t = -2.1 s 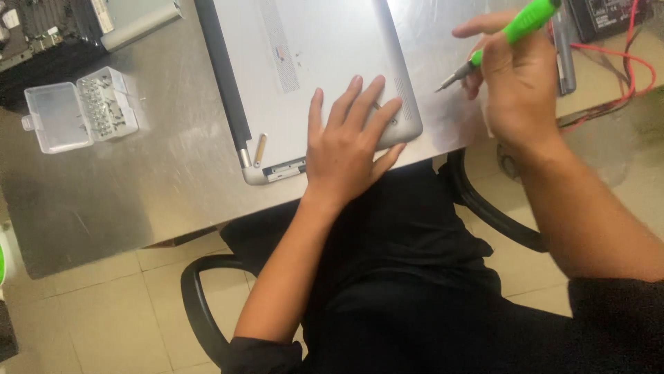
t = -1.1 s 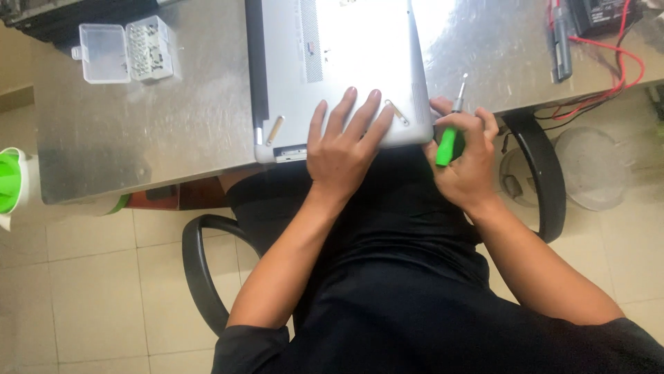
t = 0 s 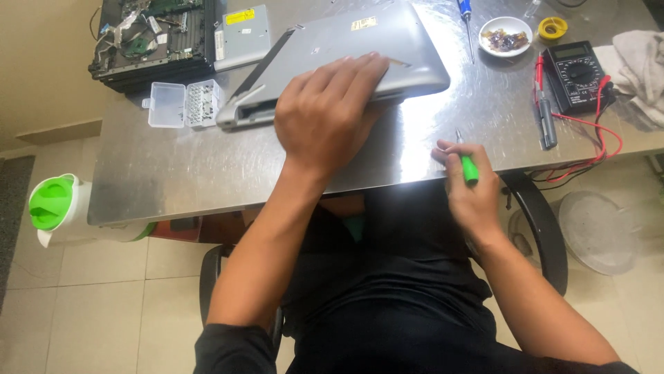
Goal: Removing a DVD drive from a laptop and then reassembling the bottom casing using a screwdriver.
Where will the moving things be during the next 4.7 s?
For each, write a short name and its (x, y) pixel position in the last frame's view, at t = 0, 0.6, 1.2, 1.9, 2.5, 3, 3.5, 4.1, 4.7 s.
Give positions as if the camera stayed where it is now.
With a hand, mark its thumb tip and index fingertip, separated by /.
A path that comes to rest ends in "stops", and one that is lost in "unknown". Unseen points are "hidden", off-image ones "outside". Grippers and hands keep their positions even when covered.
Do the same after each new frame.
silver laptop: (332, 52) (341, 85) (323, 108) (356, 101) (360, 131) (357, 137) (360, 135) (362, 130) (365, 129)
green-handled screwdriver: (466, 161) (482, 43) (496, 35) (509, 96) (492, 168) (491, 176) (503, 157) (490, 210) (498, 207)
left hand: (370, 85)/(383, 60) (270, 158)/(274, 141) (208, 178)/(205, 162) (243, 136)/(239, 127) (248, 171)/(259, 151) (242, 169)/(263, 153) (241, 168)/(261, 155) (444, 181)/(465, 156) (456, 190)/(467, 177)
right hand: (448, 156)/(446, 154) (467, 30)/(470, 38) (451, 35)/(479, 16) (478, 103)/(506, 72) (453, 166)/(489, 159) (457, 188)/(478, 178) (477, 171)/(486, 159) (486, 211)/(482, 199) (488, 206)/(488, 192)

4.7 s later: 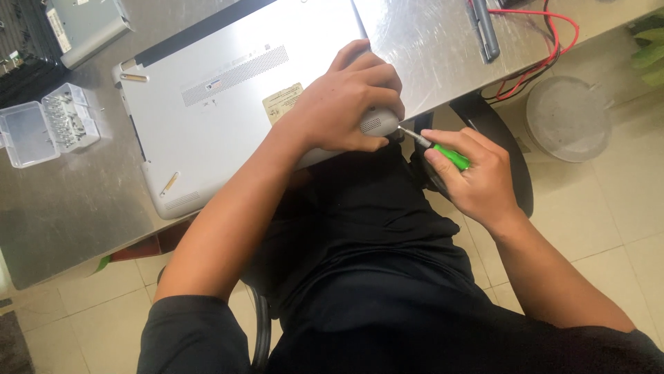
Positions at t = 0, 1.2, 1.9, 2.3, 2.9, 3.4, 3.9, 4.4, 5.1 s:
left hand: (387, 143)/(396, 123) (383, 140)/(393, 127) (382, 137)/(396, 123) (381, 138)/(395, 122) (383, 140)/(394, 124) (384, 141)/(393, 129) (382, 143)/(392, 127) (315, 108)/(294, 54) (393, 176)/(397, 180)
right hand: (428, 152)/(424, 134) (422, 149)/(418, 132) (429, 146)/(424, 133) (429, 147)/(423, 136) (425, 147)/(421, 134) (424, 148)/(420, 137) (419, 151)/(413, 143) (416, 151)/(414, 137) (427, 147)/(423, 145)

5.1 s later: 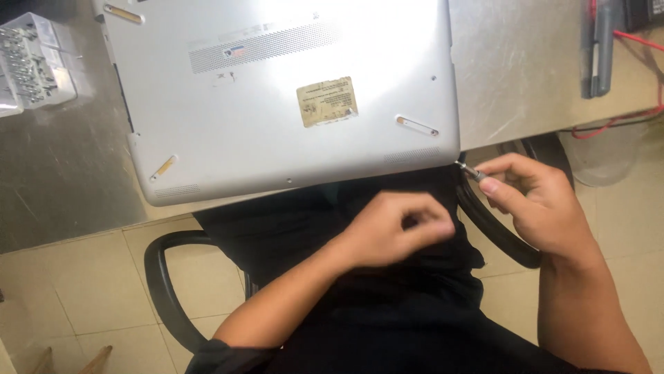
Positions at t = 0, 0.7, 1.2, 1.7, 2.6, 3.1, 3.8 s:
silver laptop: (280, 78) (283, 78) (286, 79) (286, 81) (274, 108) (366, 132) (277, 11)
green-handled screwdriver: (486, 182) (493, 179) (489, 185) (485, 182) (527, 149) outside (504, 205)
left hand: (447, 223)/(448, 226) (439, 157)/(463, 136) (442, 159)/(459, 147) (445, 160)/(463, 147) (496, 330)/(492, 294) outside (130, 247)/(70, 193)
right hand: (482, 182)/(476, 178) (480, 181)/(479, 173) (483, 178)/(485, 181) (477, 184)/(474, 178) (548, 132)/(521, 126) unknown

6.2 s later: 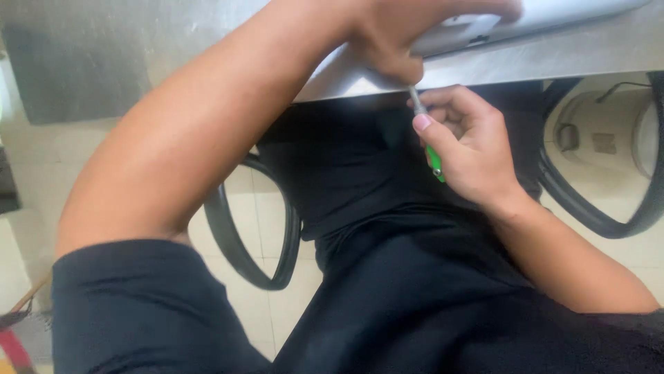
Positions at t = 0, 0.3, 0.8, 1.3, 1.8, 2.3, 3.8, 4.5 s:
green-handled screwdriver: (427, 135) (533, 116) outside (626, 2) (506, 61) (476, 82) (427, 82) (452, 79)
right hand: (417, 119)/(416, 108) (526, 95)/(535, 78) (616, 10)/outside (583, 24)/outside (468, 42)/(518, 29) (462, 48)/(499, 42) (388, 82)/(428, 47) (386, 77)/(437, 49)

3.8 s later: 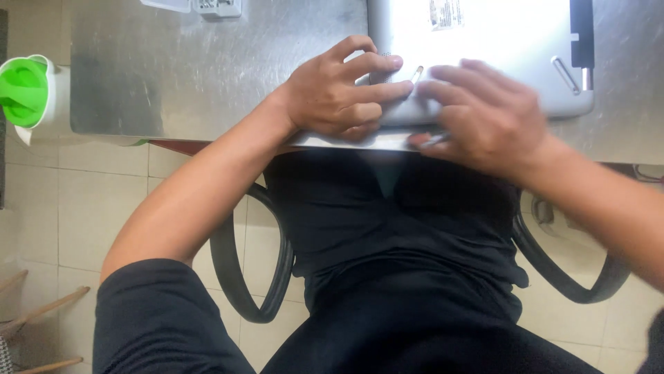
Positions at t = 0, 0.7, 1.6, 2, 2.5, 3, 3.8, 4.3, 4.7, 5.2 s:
silver laptop: (479, 26) (487, 3) (515, 30) (515, 26) (515, 23) (518, 26) (526, 19) (532, 16) (534, 6) (537, 12)
green-handled screwdriver: (438, 139) (458, 140) (426, 183) (423, 172) (416, 180) (419, 180) (514, 176) (556, 165) (594, 163) (551, 157)
left hand: (382, 123)/(368, 109) (411, 128)/(409, 55) (424, 136)/(429, 100) (424, 135)/(429, 101) (423, 131)/(428, 103) (423, 138)/(422, 105) (422, 136)/(418, 112) (428, 135)/(424, 112) (428, 134)/(427, 111) (430, 140)/(433, 115)
right hand: (407, 135)/(441, 114) (406, 131)/(448, 116) (426, 177)/(407, 172) (421, 173)/(406, 159) (414, 168)/(409, 159) (420, 167)/(406, 154) (529, 162)/(514, 145) (577, 152)/(585, 127) (617, 149)/(618, 125) (514, 145)/(543, 158)

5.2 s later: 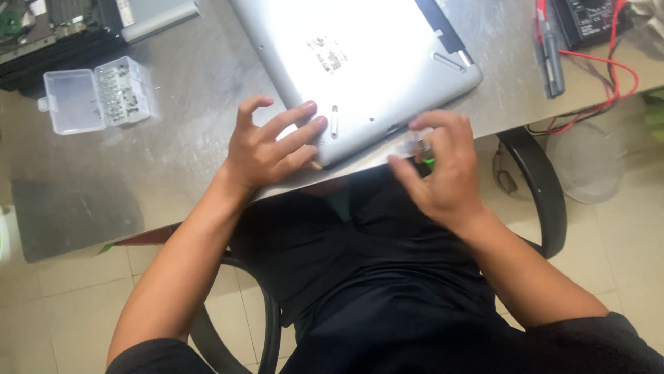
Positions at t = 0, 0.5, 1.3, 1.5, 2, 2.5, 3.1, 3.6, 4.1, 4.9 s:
silver laptop: (356, 54) (346, 42) (354, 30) (355, 32) (351, 66) (352, 101) (337, 105) (337, 80) (316, 83) (329, 104)
green-handled screwdriver: (425, 153) (392, 136) (405, 135) (413, 124) (463, 149) (497, 176) (508, 105) (503, 34) (450, 98) (365, 201)
left hand: (324, 171)/(318, 151) (321, 174)/(312, 150) outside outside (225, 7)/(210, 16) (215, 104)/(208, 104) (270, 214)/(197, 154) (290, 197)/(265, 152) (286, 191)/(259, 160) (321, 190)/(274, 163)
right hand: (393, 152)/(421, 155) (352, 145)/(385, 133) (359, 146)/(401, 124) (366, 147)/(411, 117) (413, 170)/(454, 143) (472, 163)/(486, 171) (496, 86)/(478, 60) (462, 58)/(464, 11) unknown

